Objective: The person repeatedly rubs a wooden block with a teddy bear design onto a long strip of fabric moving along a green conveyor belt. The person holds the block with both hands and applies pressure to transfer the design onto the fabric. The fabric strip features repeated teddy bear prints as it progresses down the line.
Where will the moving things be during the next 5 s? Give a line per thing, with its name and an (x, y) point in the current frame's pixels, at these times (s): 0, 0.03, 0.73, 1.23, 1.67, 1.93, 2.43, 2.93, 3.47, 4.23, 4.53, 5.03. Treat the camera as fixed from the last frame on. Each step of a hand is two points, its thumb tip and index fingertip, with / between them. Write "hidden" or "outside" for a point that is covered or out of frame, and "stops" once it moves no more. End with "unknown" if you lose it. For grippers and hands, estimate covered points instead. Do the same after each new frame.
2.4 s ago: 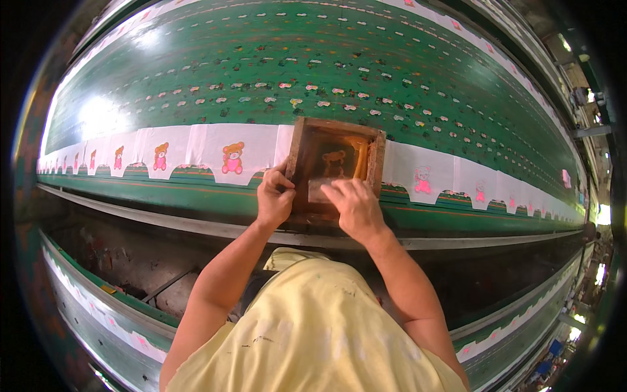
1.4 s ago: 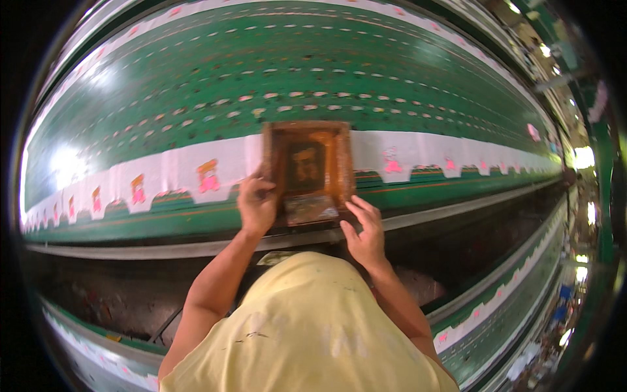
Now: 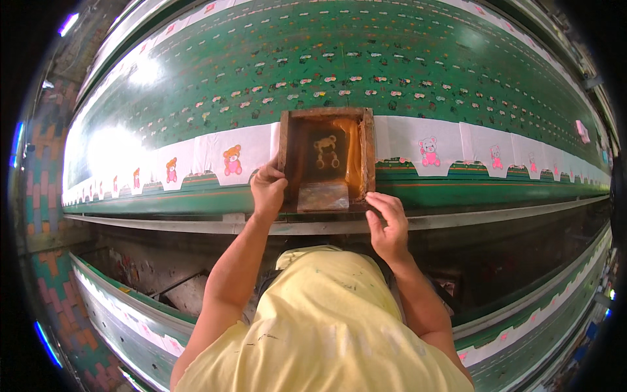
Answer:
wooden screen-printing frame with teddy bear stencil: (326, 162) (326, 162) (334, 154) (336, 156) (332, 156) (333, 155) (330, 157) (408, 154) (429, 156) stops
small flat squeegee: (323, 196) (323, 196) (324, 186) (328, 122) (322, 164) (320, 191) (327, 196) (410, 192) (432, 191) (436, 176) (431, 127) (431, 172)
left hand: (284, 181)/(281, 178) (284, 182)/(280, 179) (295, 176)/(293, 173) (297, 176)/(295, 165) (292, 166)/(294, 156) (296, 173)/(296, 160) (293, 179)/(295, 171) (367, 172)/(371, 165) (383, 172)/(384, 167) (390, 173)/(389, 170) stops
right hand: (367, 213)/(367, 199) (363, 214)/(363, 200) (342, 191)/(329, 180) (348, 125)/(333, 116) (341, 171)/(325, 161) (336, 200)/(322, 187) (355, 205)/(361, 188) (438, 203)/(442, 189) (456, 203)/(460, 191) (450, 174)/(438, 165) (445, 132)/(432, 121) (442, 180)/(428, 170)

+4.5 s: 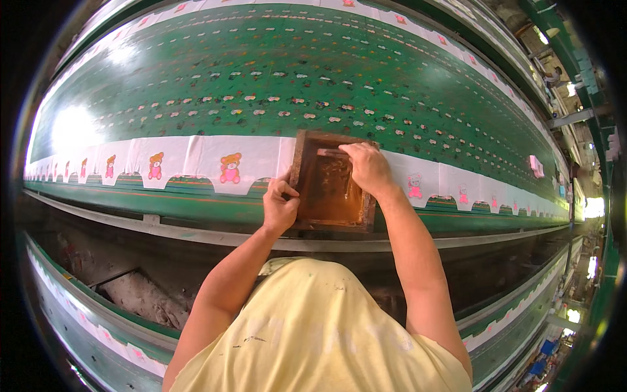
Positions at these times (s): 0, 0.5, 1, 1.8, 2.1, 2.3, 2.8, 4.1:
wooden screen-printing frame with teddy bear stencil: (332, 182) (332, 181) (333, 183) (390, 186) (411, 190) stops
small flat squeegee: (337, 154) (328, 199) (328, 219) (388, 219) (409, 221) (409, 219) (411, 219) (414, 193)
left hand: (294, 197)/(293, 196) (292, 199)/(291, 197) (293, 197)/(292, 195) (353, 198)/(357, 196) (373, 201)/(376, 200) (372, 201)/(374, 200) (373, 200)/(375, 198) (375, 203)/(377, 202)
right hand: (353, 159)/(340, 148) (341, 208)/(327, 196) (327, 241)/(326, 220) (411, 234)/(414, 221) (431, 237)/(434, 225) (434, 236)/(436, 224) (417, 232)/(417, 219) (423, 200)/(413, 191)

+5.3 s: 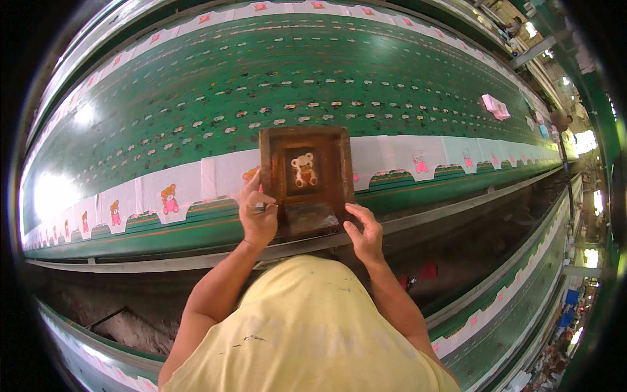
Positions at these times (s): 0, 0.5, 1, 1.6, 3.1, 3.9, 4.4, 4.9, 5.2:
wooden screen-printing frame with teddy bear stencil: (306, 179) (345, 176) (340, 177) (343, 174) (345, 177) (415, 167) (407, 168) (410, 167) (416, 167)
small flat squeegee: (311, 218) (352, 208) (350, 208) (348, 181) (352, 208) (418, 196) (431, 191) (426, 189) (418, 152)
left hand: (269, 203)/(270, 201) (304, 200)/(302, 197) (305, 202)/(303, 200) (314, 199)/(312, 197) (310, 197)/(310, 195) (380, 185)/(383, 182) (383, 187)/(384, 185) (385, 188)/(386, 186) (390, 187)/(390, 185)
right hand: (345, 222)/(348, 206) (387, 215)/(387, 203) (360, 223)/(352, 213) (369, 176)/(353, 172) (368, 223)/(368, 205) (443, 205)/(444, 191) (442, 204)/(444, 192) (435, 189)/(425, 184) (432, 152)/(421, 146)

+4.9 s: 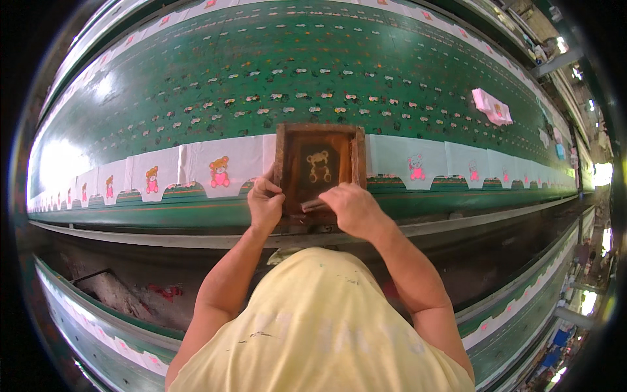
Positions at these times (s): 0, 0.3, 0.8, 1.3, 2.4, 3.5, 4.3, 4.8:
wooden screen-printing frame with teddy bear stencil: (319, 172) (325, 173) (321, 173) (322, 175) (416, 174) (409, 172) (411, 170) (410, 175)
small flat squeegee: (321, 204) (322, 154) (319, 184) (319, 212) (420, 205) (417, 156) (420, 197) (422, 205)
left hand: (280, 195)/(278, 192) (285, 195)/(282, 193) (283, 196)/(280, 194) (283, 194)/(280, 192) (374, 191)/(375, 189) stops
right hand: (337, 205)/(323, 198) (342, 155)/(328, 147) (333, 191)/(318, 179) (325, 228)/(318, 213) (443, 216)/(446, 203) (430, 158)/(419, 151) (428, 204)/(416, 195) (426, 219)/(429, 203)

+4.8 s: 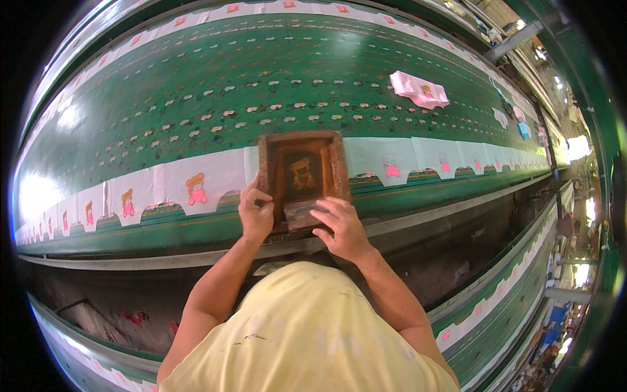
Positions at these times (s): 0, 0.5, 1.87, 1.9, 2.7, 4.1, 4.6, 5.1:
wooden screen-printing frame with teddy bear stencil: (304, 181) (356, 170) (383, 174) (384, 174) (387, 172) (419, 167) (442, 167) (433, 166)
small flat squeegee: (307, 215) (361, 206) (399, 198) (401, 198) (389, 146) (426, 194) (447, 188) (447, 188)
left hand: (267, 202)/(267, 200) (318, 190)/(322, 188) (353, 194)/(353, 193) (353, 195)/(354, 193) (357, 192)/(357, 191) (391, 183)/(397, 182) (415, 181)/(417, 178) (415, 181)/(417, 179)
right hand: (318, 230)/(316, 211) (388, 211)/(390, 196) (408, 201)/(399, 194) (410, 199)/(400, 192) (401, 152)/(388, 144) (444, 196)/(443, 185) (464, 194)/(465, 184) (455, 197)/(454, 189)

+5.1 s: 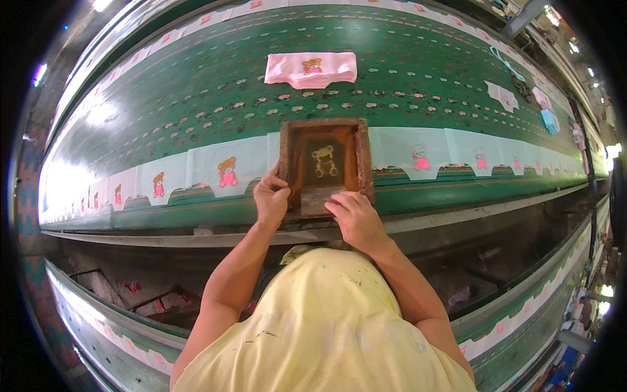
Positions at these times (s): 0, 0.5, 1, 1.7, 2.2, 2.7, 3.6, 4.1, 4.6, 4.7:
wooden screen-printing frame with teddy bear stencil: (324, 169) (331, 169) (330, 167) (331, 166) (331, 167) (395, 165) (409, 167) (408, 166) (412, 164) (414, 164)
small flat squeegee: (322, 201) (330, 195) (328, 135) (327, 197) (332, 200) (394, 202) (426, 194) (422, 193) (419, 162) (418, 147)
left hand: (286, 189)/(284, 187) (293, 189)/(292, 184) (293, 178)/(295, 174) (294, 178)/(294, 168) (291, 185)/(291, 174) (355, 183)/(359, 177) (376, 184)/(377, 182) stops
right hand: (338, 216)/(330, 204) (349, 195)/(334, 186) (348, 140)/(330, 132) (345, 204)/(327, 194) (411, 206)/(421, 205) (453, 203)/(464, 202) (438, 213)/(441, 200) (432, 201)/(425, 192) (437, 161)/(424, 155) (436, 148)/(422, 140)

